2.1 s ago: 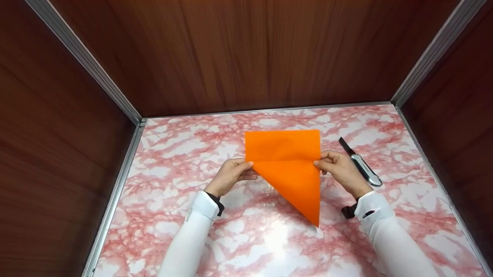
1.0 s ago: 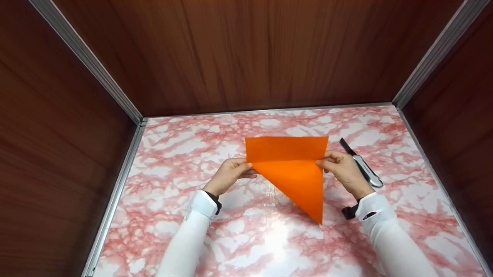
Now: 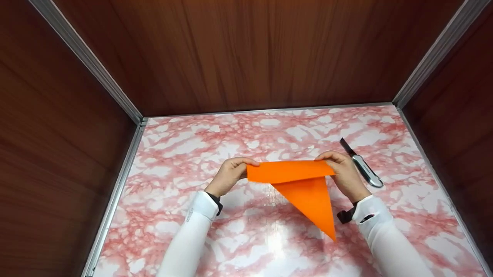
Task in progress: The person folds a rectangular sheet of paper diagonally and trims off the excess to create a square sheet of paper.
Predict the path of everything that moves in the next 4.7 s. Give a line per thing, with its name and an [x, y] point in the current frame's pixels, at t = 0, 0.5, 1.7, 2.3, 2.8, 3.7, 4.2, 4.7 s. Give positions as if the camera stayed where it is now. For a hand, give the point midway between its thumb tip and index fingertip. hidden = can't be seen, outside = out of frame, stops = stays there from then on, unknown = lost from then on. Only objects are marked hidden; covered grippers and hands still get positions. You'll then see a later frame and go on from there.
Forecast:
orange sheet of paper: [297, 182] [296, 183] [288, 182] [288, 180] [286, 177] [279, 180] stops
left hand: [258, 162] [257, 164] [259, 160] [259, 164] [257, 162] [289, 162] [291, 163] [286, 164]
right hand: [322, 157] [320, 159] [315, 159] [316, 162] [313, 160] [296, 160] stops

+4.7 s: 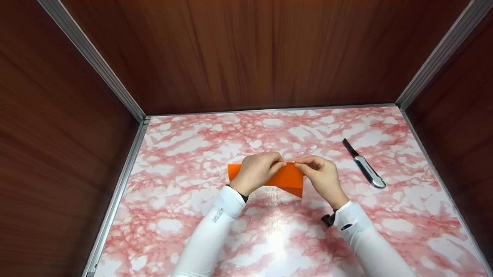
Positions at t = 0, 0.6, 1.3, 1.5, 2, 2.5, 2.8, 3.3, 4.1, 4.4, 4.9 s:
orange sheet of paper: [280, 178] [281, 180] [279, 179] [279, 179] [279, 177] [281, 175] [280, 175] [280, 174] [284, 173] [286, 172] [289, 171]
left hand: [288, 163] [290, 166] [287, 167] [286, 167] [282, 167] [280, 166] [279, 166] [277, 166] [272, 165] [270, 165] [265, 162]
right hand: [300, 161] [297, 162] [296, 167] [296, 167] [299, 165] [302, 164] [302, 164] [305, 163] [309, 162] [312, 161] [317, 161]

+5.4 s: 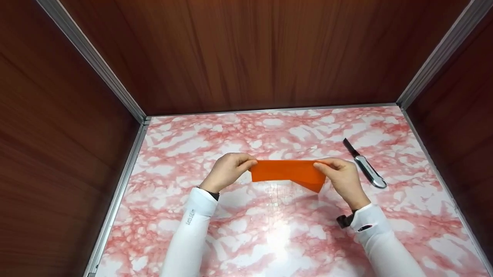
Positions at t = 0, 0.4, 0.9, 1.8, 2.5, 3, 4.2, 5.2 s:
orange sheet of paper: [290, 172] [283, 172] [249, 170] [247, 170] [282, 177] [282, 175] [284, 173] [289, 172]
left hand: [261, 161] [276, 158] [300, 162] [301, 162] [292, 164] [288, 164] [271, 165] [260, 167]
right hand: [319, 161] [305, 163] [296, 163] [294, 167] [294, 165] [298, 165] [308, 164] [318, 164]

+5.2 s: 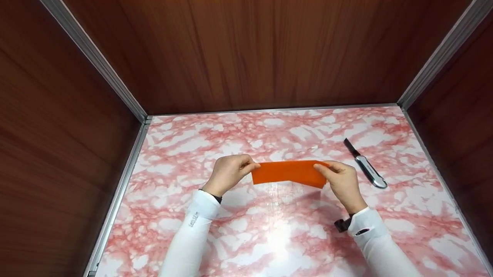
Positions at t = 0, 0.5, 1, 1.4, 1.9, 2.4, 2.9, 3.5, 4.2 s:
orange sheet of paper: [290, 172] [290, 173] [293, 176] [292, 180] [289, 193] [288, 195] [289, 196] [288, 192] [288, 192]
left hand: [261, 167] [260, 170] [259, 166] [255, 165] [254, 173] [255, 174] [259, 175] [294, 199] [294, 196]
right hand: [319, 163] [319, 163] [320, 166] [317, 164] [311, 177] [310, 180] [306, 181] [304, 181] [303, 188]

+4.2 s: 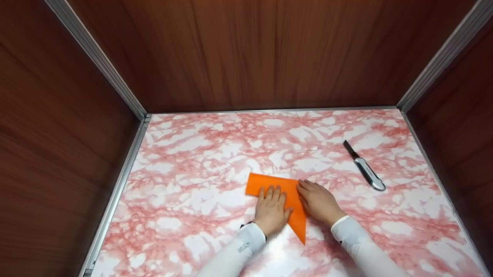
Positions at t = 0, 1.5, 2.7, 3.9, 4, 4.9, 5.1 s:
orange sheet of paper: [287, 192] [280, 176] [277, 183] stops
silver and black utility knife: [365, 167] [365, 167] [365, 167] [362, 168] [362, 168] [327, 187] [321, 195]
left hand: [293, 197] [285, 184] [275, 193] [276, 195] [276, 195] [279, 191] [280, 192]
right hand: [302, 189] [290, 210] [290, 209] [365, 169] [366, 170] [331, 186] [323, 192]

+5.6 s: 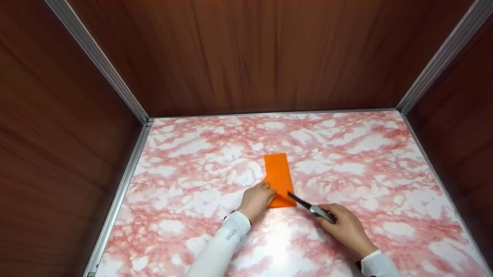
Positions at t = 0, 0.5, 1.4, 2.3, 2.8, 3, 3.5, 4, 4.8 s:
silver and black utility knife: [320, 212] [314, 216] [311, 207] [311, 206] stops
right hand: [320, 210] [315, 213] [314, 205] [314, 204] [315, 203] [316, 203] stops

